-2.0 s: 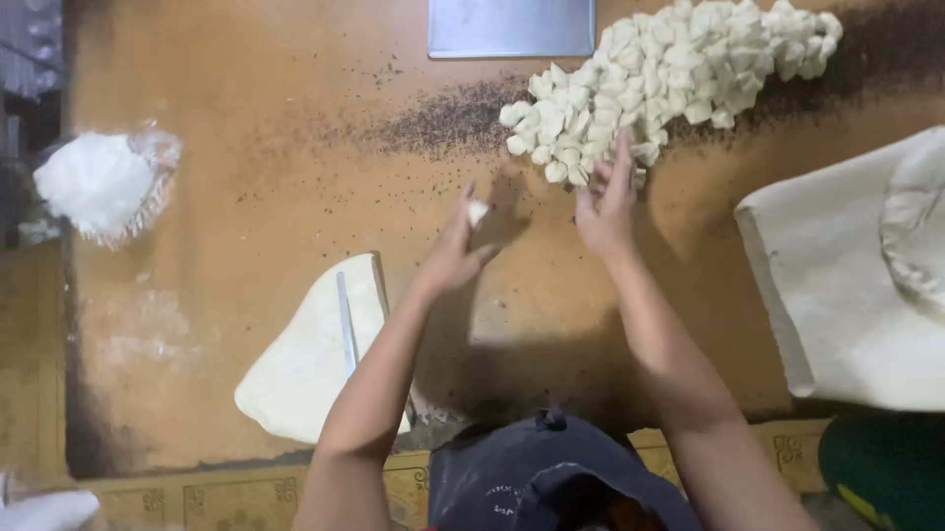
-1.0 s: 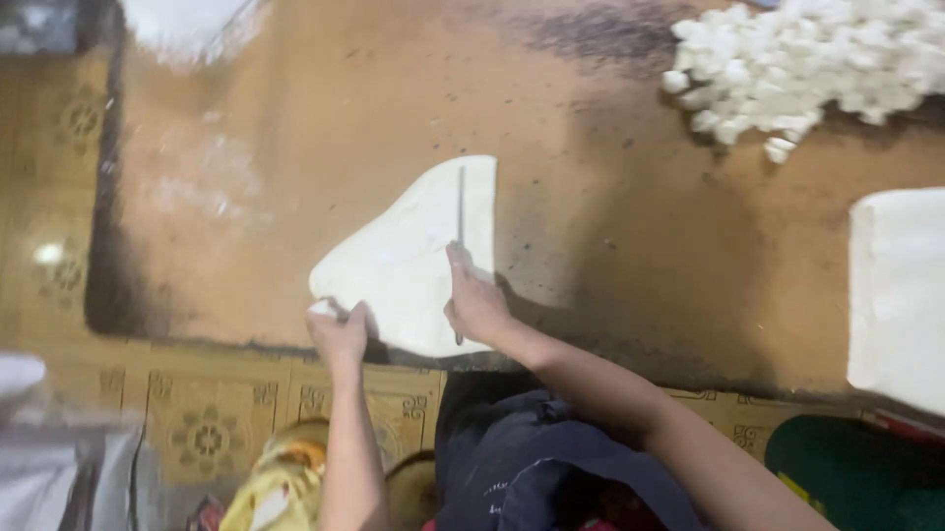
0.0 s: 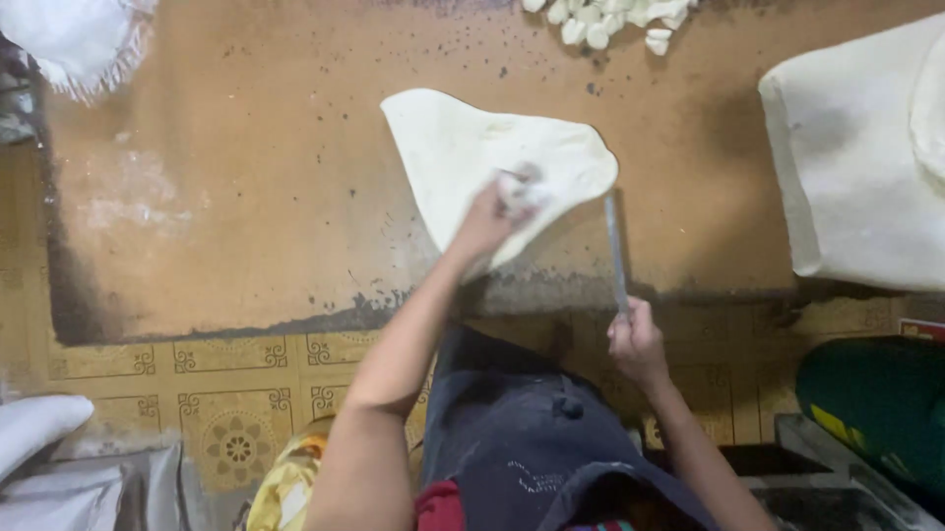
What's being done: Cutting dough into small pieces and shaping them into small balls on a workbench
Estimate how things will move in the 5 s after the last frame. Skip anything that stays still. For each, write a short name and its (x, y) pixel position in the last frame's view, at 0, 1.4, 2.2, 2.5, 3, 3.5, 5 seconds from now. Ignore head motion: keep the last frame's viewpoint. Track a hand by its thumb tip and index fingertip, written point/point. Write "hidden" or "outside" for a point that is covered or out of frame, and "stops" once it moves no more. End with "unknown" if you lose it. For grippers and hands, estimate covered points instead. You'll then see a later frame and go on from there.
knife with wooden handle: (617, 265) (467, 179) (529, 320) (433, 97) (535, 297) (532, 254) (522, 196)
triangular dough sheet: (487, 165) (466, 176) (483, 182) (476, 171) (486, 189) (478, 186) (483, 194)
small dough piece: (511, 189) (374, 129) (392, 125) (401, 114) (408, 130) (402, 148) hidden
left hand: (549, 210)/(530, 177) (385, 141)/(375, 134) (398, 140)/(393, 136) (406, 125)/(409, 118) (419, 149)/(415, 127) (423, 156)/(412, 139) (455, 129)/(473, 112)
right hand: (621, 318)/(618, 306) (486, 233)/(483, 183) (566, 392)/(549, 341) (470, 161)/(447, 109) (564, 360)/(543, 310) (548, 309)/(543, 272) (558, 252)/(545, 206)

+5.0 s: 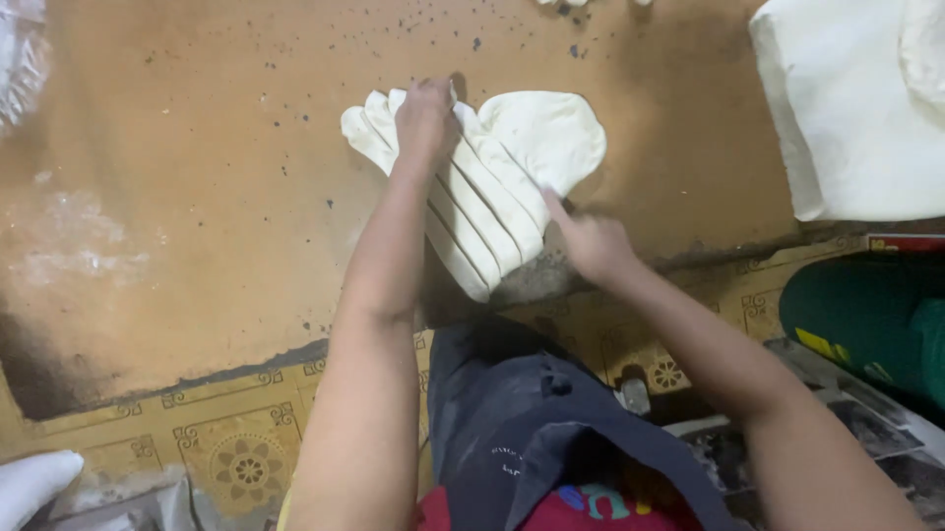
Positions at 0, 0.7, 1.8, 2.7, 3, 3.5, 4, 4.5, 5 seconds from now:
knife with wooden handle: (532, 180) (582, 186) (556, 132) (635, 195) (812, 158) (887, 91) stops
triangular dough sheet: (480, 180) (486, 171) (469, 165) stops
small dough piece: hidden (484, 178) hidden hidden hidden (728, 58) (565, 30) hidden hidden
dough end piece: hidden hidden hidden (598, 133) (602, 143) (790, 100) hidden hidden hidden
short dough strip: hidden hidden hidden hidden hidden (673, 71) (619, 149) (650, 102) (626, 141)
left hand: (437, 111)/(453, 89) (502, 198)/(486, 180) (524, 113)/(518, 104) (545, 99)/(542, 88) (597, 120)/(590, 109) (763, 85)/(747, 45) (604, 20)/(593, 10) (646, 130)/(662, 90) (673, 144)/(681, 133)
right hand: (571, 232)/(549, 185) (621, 261)/(602, 207) (598, 183)/(569, 140) (682, 258)/(661, 208) (828, 200)/(825, 184) (762, 136)/(787, 63) (654, 209)/(644, 174) (657, 101)/(665, 59) (626, 135)/(646, 87)

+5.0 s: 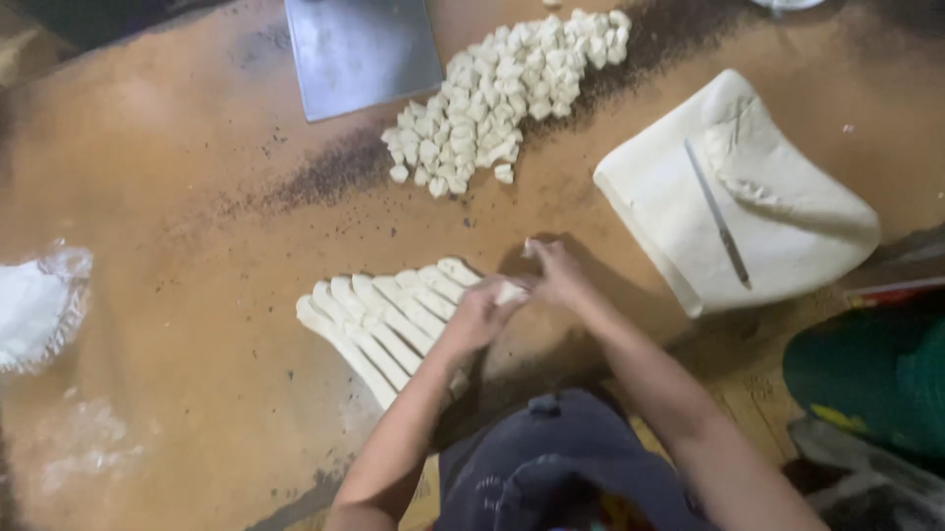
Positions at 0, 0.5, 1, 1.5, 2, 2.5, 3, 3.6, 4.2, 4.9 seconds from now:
short dough strip: (509, 294) (515, 315) (497, 273) (487, 276) (487, 279) (470, 239) (436, 153) hidden hidden hidden
dough strip: hidden hidden hidden hidden hidden (481, 294) (481, 294) (496, 285) (514, 234) (486, 258)
left hand: (525, 300)/(529, 291) (529, 322)/(529, 311) (500, 288)/(502, 289) (488, 280)/(495, 254) (482, 302)/(490, 234) (496, 252)/(485, 250) (455, 146)/(443, 136) (517, 307)/(477, 246) (533, 249)/(507, 192) (488, 287)/(489, 232)
right hand: (520, 283)/(527, 245) (511, 267)/(526, 265) (482, 278)/(494, 271) (479, 281)/(478, 271) (472, 296)/(476, 281) (504, 280)/(515, 230) (490, 165)/(519, 117) (482, 293)/(498, 282) (507, 243)/(498, 235) (498, 264)/(507, 231)

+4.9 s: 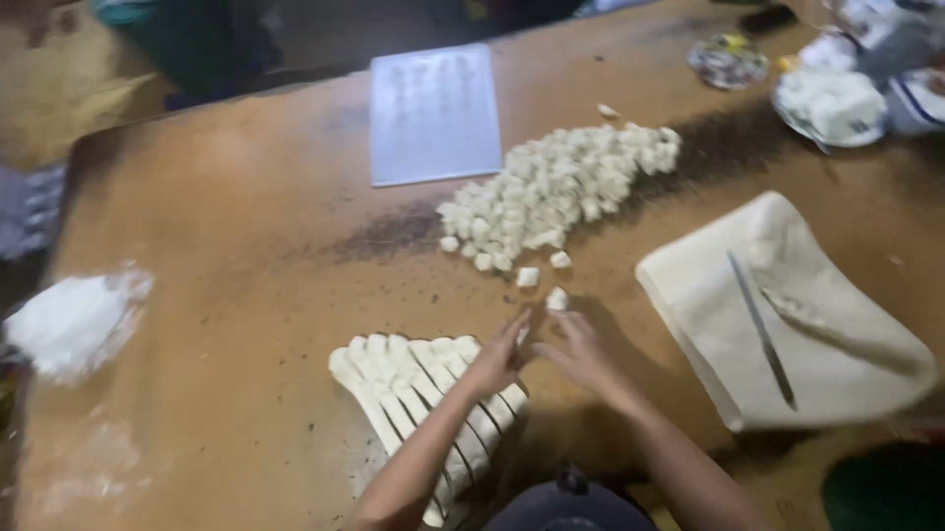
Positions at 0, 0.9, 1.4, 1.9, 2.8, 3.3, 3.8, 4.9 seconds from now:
dough strip: (523, 335) (552, 339) (540, 343) (541, 359) (526, 220) hidden hidden hidden
dough strip: hidden hidden hidden hidden (501, 344) (482, 360) (606, 365) (592, 377)
left hand: (522, 367)/(531, 312) (547, 363)/(546, 352) (550, 343)/(532, 359) (534, 365)/(556, 308) (555, 225)/(534, 206) (484, 392)/(444, 352) (587, 393)/(583, 398) (580, 384)/(594, 322)
right hand: (537, 346)/(548, 314) (540, 340)/(553, 336) (532, 351)/(535, 337) (542, 372)/(543, 354) (567, 238)/(602, 192) (469, 368)/(472, 350) (578, 362)/(579, 359) (565, 382)/(573, 373)

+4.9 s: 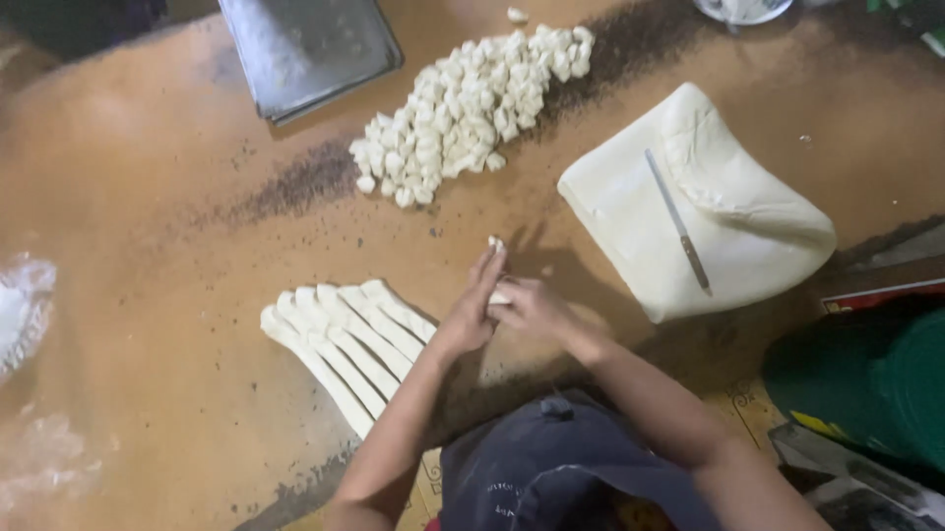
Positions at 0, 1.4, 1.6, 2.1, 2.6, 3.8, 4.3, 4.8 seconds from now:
dough strip: (499, 296) (511, 269) (507, 300) (526, 309) (494, 274) (516, 284) (496, 264) hidden
left hand: (501, 309)/(503, 244) (506, 298)/(506, 302) (523, 305)/(528, 292) (545, 313)/(528, 332) (507, 292)/(510, 290) (512, 303)/(517, 287) (494, 273)/(482, 249) (377, 282)/(371, 272)
right hand: (485, 308)/(492, 299) (494, 270)/(511, 271) (512, 286)/(525, 252) (508, 273)/(527, 275) (477, 290)/(484, 269) (501, 292)/(508, 282) (502, 296)/(504, 222) (360, 265)/(367, 250)

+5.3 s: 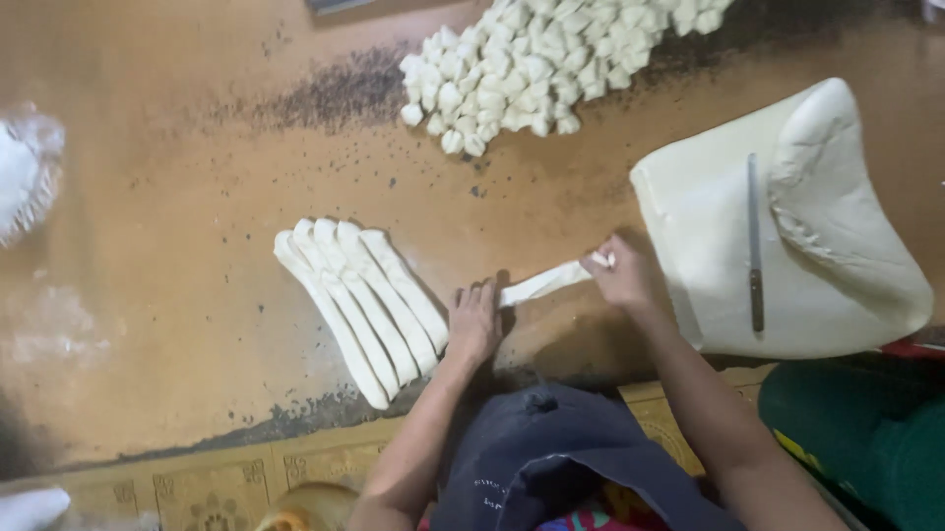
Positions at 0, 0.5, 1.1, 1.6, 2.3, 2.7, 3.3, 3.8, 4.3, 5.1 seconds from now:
long dough strip: (549, 280) (518, 303) (551, 289) (534, 289) (538, 287) (529, 298) (535, 303) (542, 303) (549, 321) (536, 264)
left hand: (499, 312)/(495, 282) (544, 317)/(558, 291) (561, 296)/(568, 282) (516, 309)/(541, 237) (533, 276)/(554, 243) (513, 305)/(535, 247) (518, 310)/(531, 253) (553, 307)/(556, 300) (559, 319)/(549, 325) (516, 293)/(533, 228)
right hand: (583, 262)/(598, 258) (526, 279)/(538, 291) (529, 313)/(554, 284) (517, 314)/(523, 294) (529, 277)/(532, 262) (528, 283)/(555, 238) (520, 295)/(539, 260) (574, 259)/(587, 242) (551, 260)/(564, 253) (518, 279)/(535, 242)

